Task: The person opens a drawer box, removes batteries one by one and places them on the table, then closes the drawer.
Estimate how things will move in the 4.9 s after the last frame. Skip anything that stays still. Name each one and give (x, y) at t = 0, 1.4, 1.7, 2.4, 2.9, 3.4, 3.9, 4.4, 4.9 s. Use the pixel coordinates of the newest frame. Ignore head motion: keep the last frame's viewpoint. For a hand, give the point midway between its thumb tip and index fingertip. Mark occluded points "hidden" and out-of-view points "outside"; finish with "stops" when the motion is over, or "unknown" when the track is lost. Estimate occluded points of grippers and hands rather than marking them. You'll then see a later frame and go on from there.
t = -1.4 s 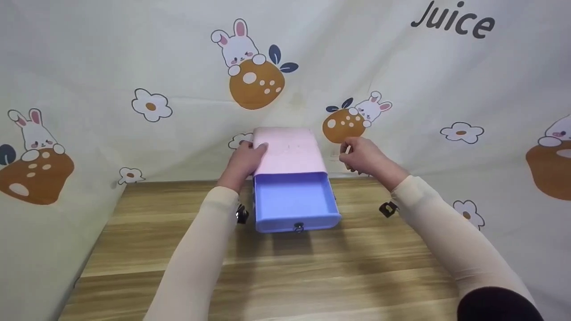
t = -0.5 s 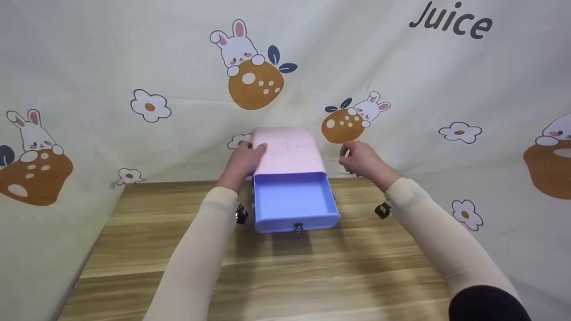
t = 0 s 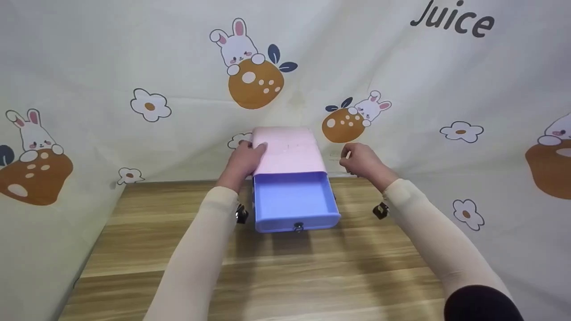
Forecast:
small black battery: (347, 155) (341, 165) (341, 166) (339, 170) (340, 173) (340, 174) (338, 178) (338, 180) hidden
right hand: (340, 164) (335, 172) (335, 172) (332, 176) (333, 179) (333, 181) (332, 184) (331, 187) (332, 189)

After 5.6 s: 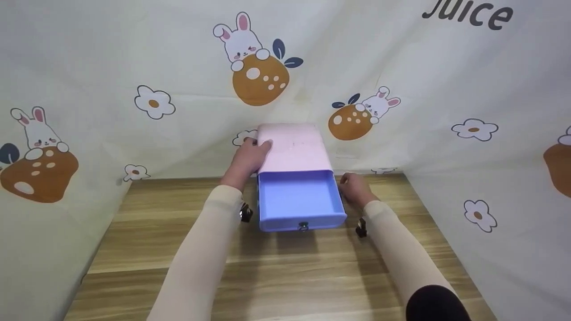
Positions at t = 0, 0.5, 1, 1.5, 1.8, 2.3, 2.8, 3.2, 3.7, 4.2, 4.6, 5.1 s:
right hand: (337, 189) (336, 189) (341, 188) (340, 182) (337, 175) (340, 183) (314, 239) (306, 242) (303, 241) (304, 240) (303, 240) (299, 239)

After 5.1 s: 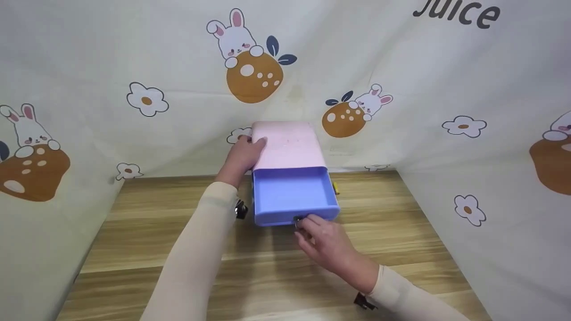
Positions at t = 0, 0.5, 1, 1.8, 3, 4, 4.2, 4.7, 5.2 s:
blue plastic drawer: (294, 195) (294, 195) (294, 193) (293, 192) (292, 188) (292, 186) stops
right hand: (294, 235) (294, 234) (292, 232) (291, 228) (289, 218) (289, 212) (288, 210) (288, 207) (289, 203)

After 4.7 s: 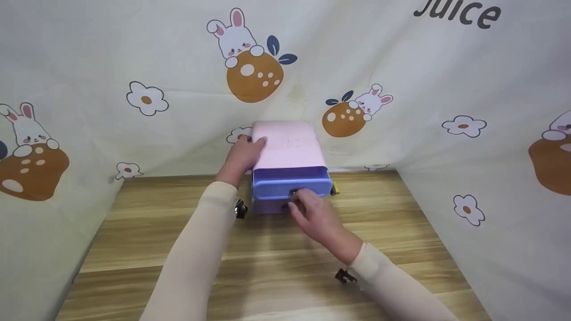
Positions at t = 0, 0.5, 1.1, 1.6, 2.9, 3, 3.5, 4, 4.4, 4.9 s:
right hand: (289, 207) (289, 203) (288, 201) (287, 197) (285, 190) (285, 189) (285, 187) (285, 186) (290, 194) (284, 208)

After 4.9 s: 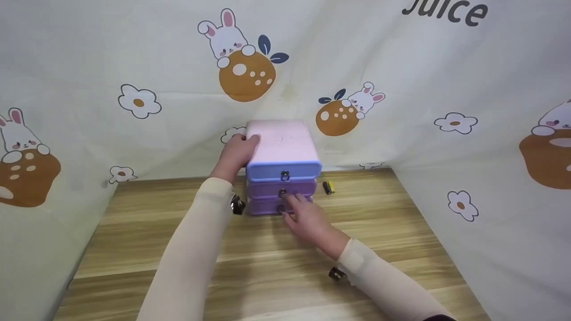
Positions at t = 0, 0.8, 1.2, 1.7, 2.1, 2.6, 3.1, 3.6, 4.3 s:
purple plastic drawer: (281, 189) (282, 190) (283, 191) (282, 194) (282, 196) (283, 199) (283, 201) stops
right hand: (279, 208) (279, 207) (280, 208) (281, 211) (281, 212) (283, 218) (284, 221) (285, 223) (285, 227)

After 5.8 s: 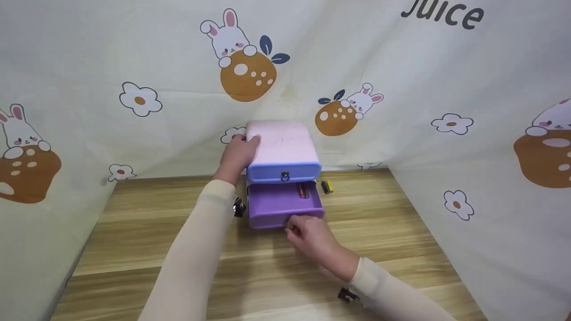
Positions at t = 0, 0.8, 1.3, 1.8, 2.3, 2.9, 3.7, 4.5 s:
right hand: (285, 234) (286, 239) (286, 242) (287, 245) (288, 248) (287, 250) (288, 252) (287, 212)

